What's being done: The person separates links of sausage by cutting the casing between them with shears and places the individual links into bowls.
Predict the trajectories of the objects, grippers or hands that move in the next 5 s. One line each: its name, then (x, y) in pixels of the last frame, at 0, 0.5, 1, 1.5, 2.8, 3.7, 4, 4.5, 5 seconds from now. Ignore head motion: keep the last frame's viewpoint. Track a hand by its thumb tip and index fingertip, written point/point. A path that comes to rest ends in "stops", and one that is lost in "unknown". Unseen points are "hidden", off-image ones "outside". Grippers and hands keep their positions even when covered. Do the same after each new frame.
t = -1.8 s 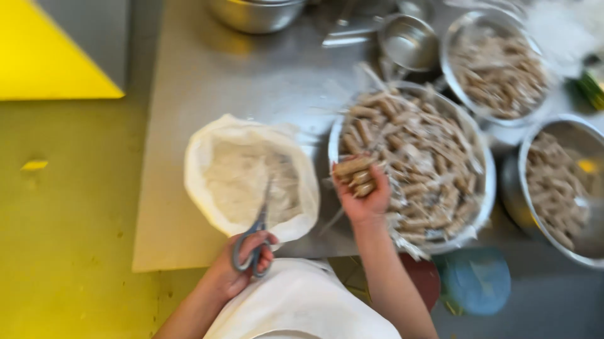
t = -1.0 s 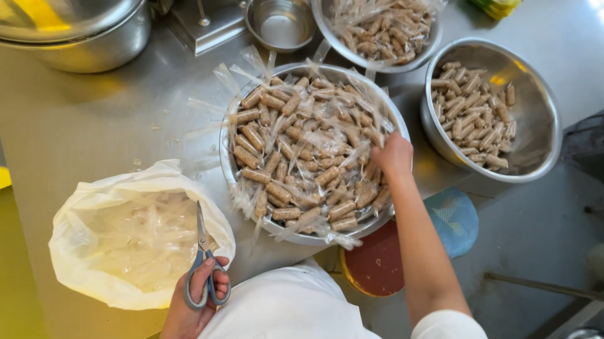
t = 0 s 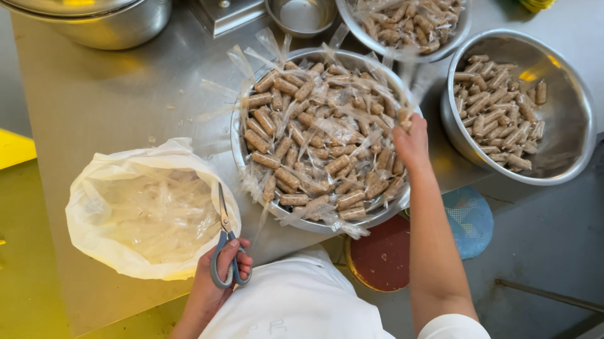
grey-handled scissors: (227, 235) (227, 235) (236, 232) (237, 232) (197, 278) (174, 277) (162, 283) stops
bunch of sausage links: (406, 119) (353, 167) (364, 149) (375, 132) (283, 164) (201, 215) (203, 220) (195, 217) (197, 222)
left hand: (236, 241)/(249, 246) (236, 242)/(248, 247) (248, 240)/(257, 245) (249, 240)/(258, 243) (209, 289)/(211, 278) (178, 299)/(171, 298) (171, 300)/(173, 306) (160, 308)/(164, 308) (163, 310)/(168, 309)
right hand: (401, 129)/(401, 125) (348, 173)/(352, 159) (341, 168)/(332, 162) (373, 145)/(383, 135) (269, 183)/(270, 156) (206, 246)/(196, 223) (210, 243)/(205, 221) (202, 235)/(198, 216) (206, 237)/(201, 220)

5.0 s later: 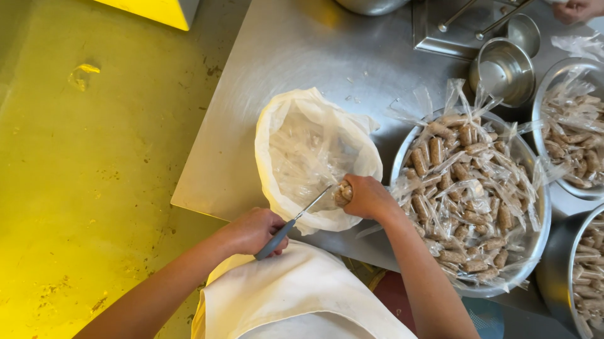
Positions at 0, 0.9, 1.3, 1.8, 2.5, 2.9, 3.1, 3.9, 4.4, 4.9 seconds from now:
grey-handled scissors: (293, 222) (337, 224) (334, 222) (329, 219) (328, 214) (326, 213) (315, 212) (329, 207) (349, 217) (355, 222)
bunch of sausage links: (343, 193) (385, 153) (385, 158) (380, 162) (377, 167) (376, 171) (410, 185) hidden hidden hidden
bunch of sausage links: hidden hidden hidden hidden hidden hidden hidden hidden (504, 199) (475, 211)
left hand: (288, 244)/(285, 244) (340, 242)/(343, 255) (339, 237)/(339, 252) (335, 235)/(333, 247) (336, 227)/(334, 240) (329, 227)/(330, 238) (321, 223)/(322, 237) (334, 219)/(336, 227) (357, 228)/(356, 236) (364, 237)/(362, 242)
right hand: (347, 211)/(343, 193) (388, 149)/(390, 138) (389, 154)/(391, 145) (380, 157)/(380, 145) (377, 161)/(379, 155) (382, 165)/(383, 164) (423, 180)/(418, 170) (424, 143)/(437, 137) (482, 208)/(496, 181) (466, 227)/(474, 195)

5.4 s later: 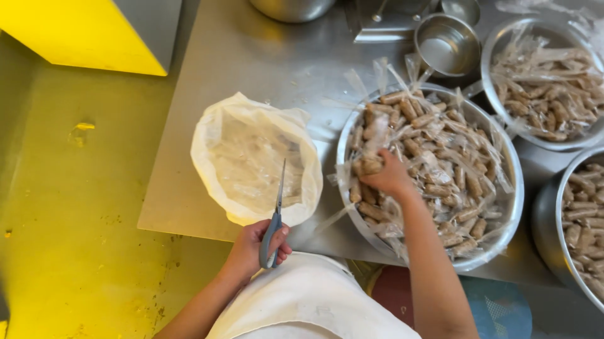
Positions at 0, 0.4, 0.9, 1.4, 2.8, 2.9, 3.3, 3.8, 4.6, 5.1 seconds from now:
grey-handled scissors: (277, 216) (262, 219) (236, 221) (237, 228) (243, 220) (241, 217) (242, 222) (244, 220) (238, 211) (261, 217)
bunch of sausage links: (368, 165) (319, 170) (287, 183) (284, 185) (272, 186) (272, 185) (283, 179) (276, 186) (297, 143) (317, 139)
left hand: (287, 228)/(287, 239) (257, 241)/(250, 233) (238, 244)/(228, 245) (232, 251)/(229, 255) (238, 243)/(237, 244) (237, 242)/(237, 244) (235, 247)/(237, 246) (242, 241)/(243, 245) (234, 233)/(249, 246) (263, 239)/(263, 254)
right hand: (359, 179)/(376, 152) (311, 190)/(315, 157) (288, 198)/(287, 176) (286, 198)/(284, 176) (278, 201)/(271, 178) (278, 198)/(270, 177) (288, 191)/(282, 172) (280, 194)/(276, 177) (288, 148)/(291, 139) (309, 136)/(309, 127)

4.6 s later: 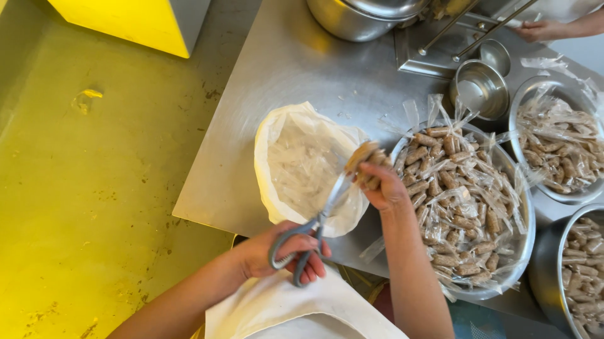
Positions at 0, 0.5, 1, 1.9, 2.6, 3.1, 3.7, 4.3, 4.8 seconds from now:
grey-handled scissors: (319, 221) (337, 230) (331, 225) (326, 220) (323, 223) (322, 219) (317, 218) (302, 208) (320, 200)
bunch of sausage links: (368, 163) (380, 161) (376, 168) (373, 173) (371, 177) (369, 178) (369, 179) (423, 197) hidden
left hand: (316, 243)/(325, 257) (339, 252)/(337, 266) (338, 241)/(335, 254) (330, 236)/(328, 248) (323, 241)/(324, 252) (322, 240)/(323, 250) (319, 237)/(319, 245) (308, 221)/(308, 231) (324, 213)/(327, 222)
right hand: (359, 166)/(362, 158) (375, 157)/(372, 148) (370, 163)/(376, 156) (372, 168)/(377, 162) (373, 172)/(372, 168) (370, 174)/(370, 165) (370, 174)/(369, 168) (443, 194)/(438, 185) (465, 232)/(465, 218)

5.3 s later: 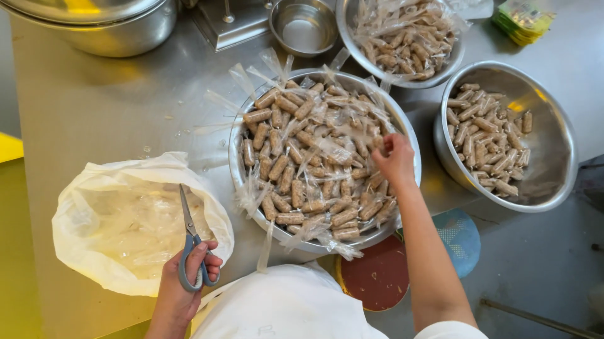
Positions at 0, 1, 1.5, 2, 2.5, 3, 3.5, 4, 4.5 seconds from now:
grey-handled scissors: (192, 236) (199, 239) (206, 238) (203, 243) (209, 286) (165, 294) (152, 302) (155, 302) (151, 295)
bunch of sausage links: (380, 145) (416, 132) (436, 135) (360, 136) (287, 172) (211, 223) (194, 229) stops
left hand: (204, 245)/(217, 246) (212, 244)/(222, 245) (221, 245)/(230, 245) (220, 251)/(228, 251) (208, 307)/(206, 310) (171, 323)/(165, 324) (157, 332)/(159, 330) (160, 332)/(158, 328) (157, 321)/(162, 322)
right hand: (376, 154)/(380, 147) (397, 137)/(418, 133) (411, 140)/(421, 135) (354, 149)/(372, 133) (279, 188)/(279, 170) (216, 246)/(205, 216) (200, 247)/(191, 221) (206, 226)/(198, 220) (204, 223)/(190, 219)

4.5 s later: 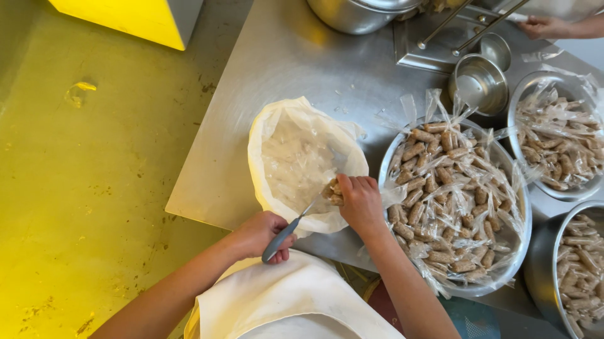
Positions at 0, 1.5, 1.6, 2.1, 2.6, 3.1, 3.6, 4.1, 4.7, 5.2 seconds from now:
grey-handled scissors: (296, 221) (339, 221) (338, 218) (334, 215) (329, 211) (327, 213) (324, 214) (317, 211) (338, 210) (320, 204)
bunch of sausage links: (334, 191) (390, 160) (384, 164) (380, 166) (374, 168) (375, 175) (371, 185) outside hidden hidden
bunch of sausage links: hidden hidden hidden hidden hidden hidden hidden hidden (517, 145) (455, 133)
left hand: (294, 244)/(292, 247) (341, 239)/(340, 252) (341, 236)/(339, 249) (336, 236)/(335, 246) (333, 229)/(334, 242) (328, 230)/(334, 245) (326, 227)/(328, 242) (320, 218)/(324, 230) (343, 218)/(347, 228) (327, 212)/(331, 220)
right hand: (346, 192)/(341, 183) (383, 159)/(385, 149) (378, 162)/(381, 151) (373, 164)/(374, 153) (370, 166)/(370, 158) (369, 172)/(372, 164) (371, 183)/(376, 176) (522, 223)/(522, 220) (510, 155)/(519, 145) (457, 143)/(457, 127)

